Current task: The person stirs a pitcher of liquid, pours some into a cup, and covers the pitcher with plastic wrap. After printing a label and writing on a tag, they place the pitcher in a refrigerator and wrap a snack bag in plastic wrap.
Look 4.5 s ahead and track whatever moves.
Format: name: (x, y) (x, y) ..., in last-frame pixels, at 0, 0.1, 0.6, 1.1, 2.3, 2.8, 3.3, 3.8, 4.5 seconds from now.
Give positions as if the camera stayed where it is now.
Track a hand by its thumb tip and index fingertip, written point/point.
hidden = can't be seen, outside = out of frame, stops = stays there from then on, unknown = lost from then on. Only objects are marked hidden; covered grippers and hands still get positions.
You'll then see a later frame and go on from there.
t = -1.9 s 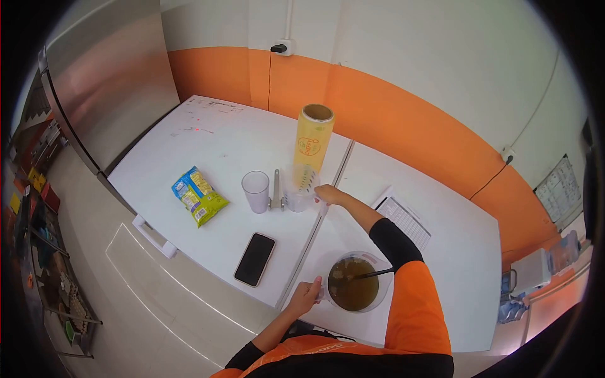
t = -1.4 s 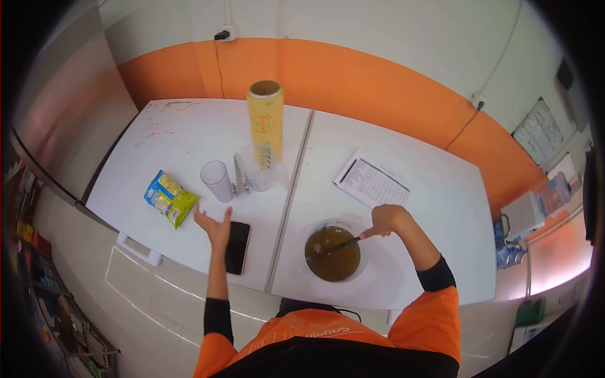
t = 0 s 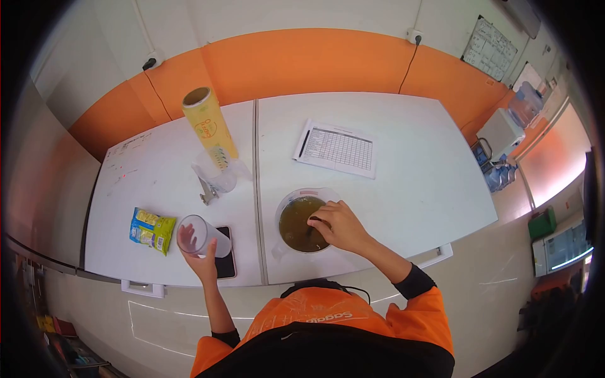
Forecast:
long black spoon: (311, 228) (310, 224) (343, 225) (336, 220) (302, 254) (266, 232) (208, 176) (214, 176) hidden
frosted plastic cup: (202, 237) (207, 241) (215, 245) (244, 246) (257, 248) (184, 258) (78, 290) (55, 292) (40, 302)
left hand: (215, 240)/(182, 226) (221, 244)/(187, 230) (235, 252)/(197, 230) (261, 262)/(231, 227) (285, 263)/(246, 224) (222, 270)/(187, 241) (127, 312)/(82, 287) (86, 352)/(55, 322) unknown
right hand: (314, 223)/(314, 223) (317, 222)/(315, 224) (358, 225)/(360, 218) (383, 211)/(373, 215) (353, 269)/(346, 269) (326, 238)/(313, 231) (208, 187)/(213, 182) (206, 179)/(211, 176) (213, 192)/(226, 174)

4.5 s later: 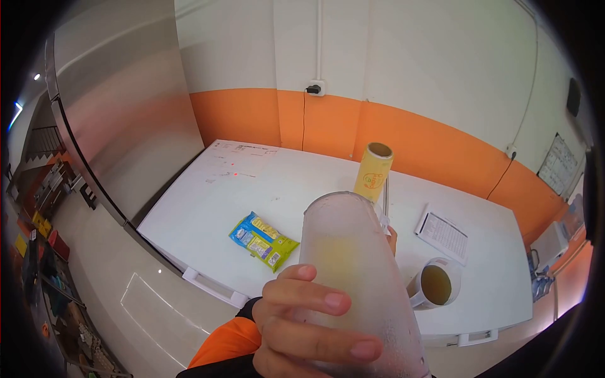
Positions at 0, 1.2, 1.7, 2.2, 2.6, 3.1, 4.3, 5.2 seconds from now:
frosted plastic cup: (354, 283) (315, 248) (302, 256) (300, 251) stops
large clear pitcher of tea: (434, 284) (434, 284) (434, 284) (434, 284) (435, 285) (444, 278) (448, 266) (450, 262)
yellow roll of plastic wrap: (373, 174) (373, 174) (373, 174) (373, 174) (373, 174) (372, 179) (399, 134) (397, 309)
left hand: (402, 367)/outside (343, 274)/(301, 223) (311, 258)/(292, 241) (305, 278)/(292, 264) (347, 313)/(351, 308) (384, 181)/(378, 170) (434, 102)/(414, 95) (446, 287)/(433, 288)
right hand: (376, 236)/(389, 226) (392, 321)/(389, 325) (396, 327)/(395, 331) (403, 321)/(404, 318) (421, 299)/(415, 296) (445, 296)/(438, 304) (465, 281)/(463, 283) (451, 316)/(432, 324)

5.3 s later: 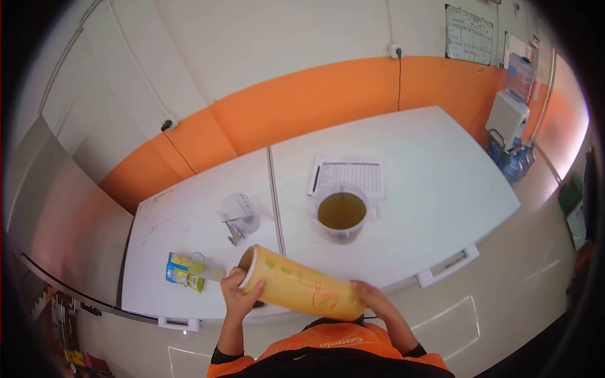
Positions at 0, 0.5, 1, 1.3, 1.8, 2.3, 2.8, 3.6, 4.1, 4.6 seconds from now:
yellow roll of plastic wrap: (302, 286) (341, 274) (343, 269) (343, 268) (347, 267) (346, 273) (351, 276) (350, 278) (345, 279) (353, 269)
left hand: (261, 280)/(255, 279) (297, 285)/(296, 282) (304, 277)/(290, 262) (356, 278)/(359, 264) (366, 269)/(365, 265) (368, 278)/(365, 274) (342, 280)/(339, 281) (334, 282)/(329, 283) (325, 296)/(320, 295) (313, 259)/(309, 260)
right hand: (355, 282)/(350, 282) (381, 266)/(388, 253) (380, 274)/(381, 262) (384, 269)/(385, 264) (391, 261)/(392, 259) (383, 265)/(385, 264) (383, 258)/(381, 257) (384, 243)/(383, 244) (387, 244)/(387, 246) (394, 217)/(393, 220)

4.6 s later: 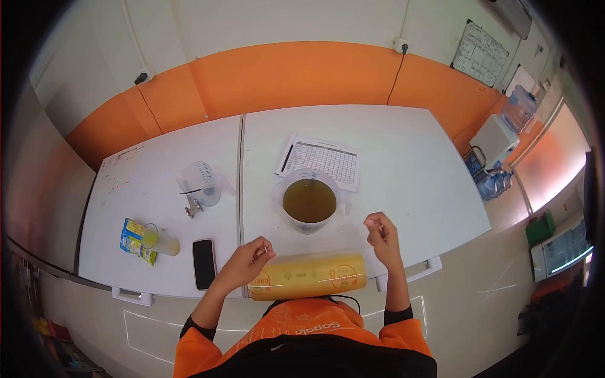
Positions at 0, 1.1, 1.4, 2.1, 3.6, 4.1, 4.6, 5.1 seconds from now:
yellow roll of plastic wrap: (307, 277) (307, 277) (307, 277) (307, 277) (319, 271) (321, 270) (319, 265) (318, 271)
left hand: (273, 254)/(268, 254) (280, 155)/(276, 154) (279, 196)/(282, 191) (267, 201)/(276, 208) (323, 240)/(339, 230) (319, 233)/(337, 223) stops
right hand: (368, 222)/(366, 225) (352, 144)/(350, 146) (344, 193)/(342, 194) (359, 196)/(355, 203) (314, 266)/(320, 248) (306, 271)/(312, 243) (294, 268)/(305, 243) (283, 262)/(300, 253)

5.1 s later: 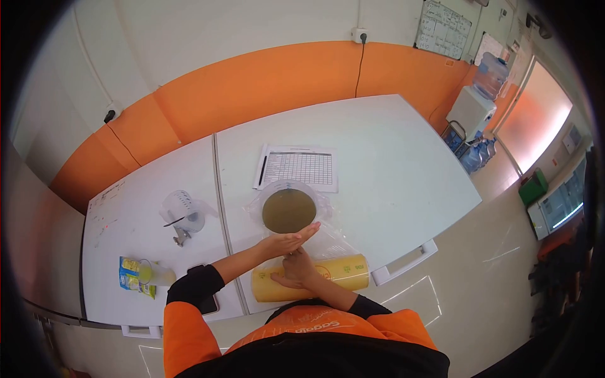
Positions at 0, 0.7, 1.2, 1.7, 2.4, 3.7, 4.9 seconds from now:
yellow roll of plastic wrap: (310, 278) (311, 282) (311, 282) (310, 282) (313, 284) (311, 288) (365, 266)
left hand: (302, 239)/(317, 226) (300, 247)/(316, 239) (290, 251)/(309, 245) (289, 248)/(309, 244) (290, 246)/(310, 242) (294, 240)/(313, 242) (293, 238)/(311, 230)
right hand: (274, 276)/(290, 264) (276, 265)/(287, 261) (276, 272)/(273, 269) (272, 275)/(271, 269) (263, 271)/(263, 267) (290, 312)/(281, 275) (371, 283)/(349, 272)

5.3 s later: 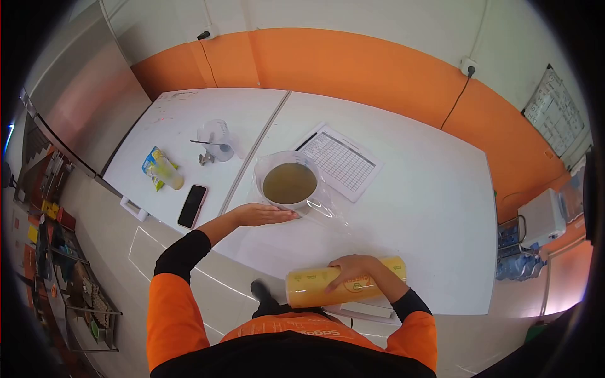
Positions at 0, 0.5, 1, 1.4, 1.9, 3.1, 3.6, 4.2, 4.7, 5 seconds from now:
large clear pitcher of tea: (289, 181) (289, 181) (289, 181) (289, 181) (289, 181) (289, 181) (289, 181) (289, 181) (289, 186) (269, 190)
yellow roll of plastic wrap: (346, 282) (370, 279) (372, 273) (368, 279) (283, 234) (168, 119) stops
left hand: (276, 215)/(295, 216) (273, 220)/(294, 217) (283, 256)/(292, 238) (308, 281)/(303, 254) (265, 273)/(250, 218) (167, 126)/(157, 115) (149, 139)/(142, 130) (153, 203)/(151, 195) (240, 210)/(253, 202) (248, 183)/(261, 181)
right hand: (330, 293)/(332, 275) (360, 282)/(356, 271) (416, 264)/(426, 269) (429, 270)/(422, 285) (242, 232)/(254, 239) (131, 105)/(137, 106) (176, 204)/(198, 203) (180, 187)/(203, 185) (313, 161)/(320, 179) (295, 190)/(292, 206)

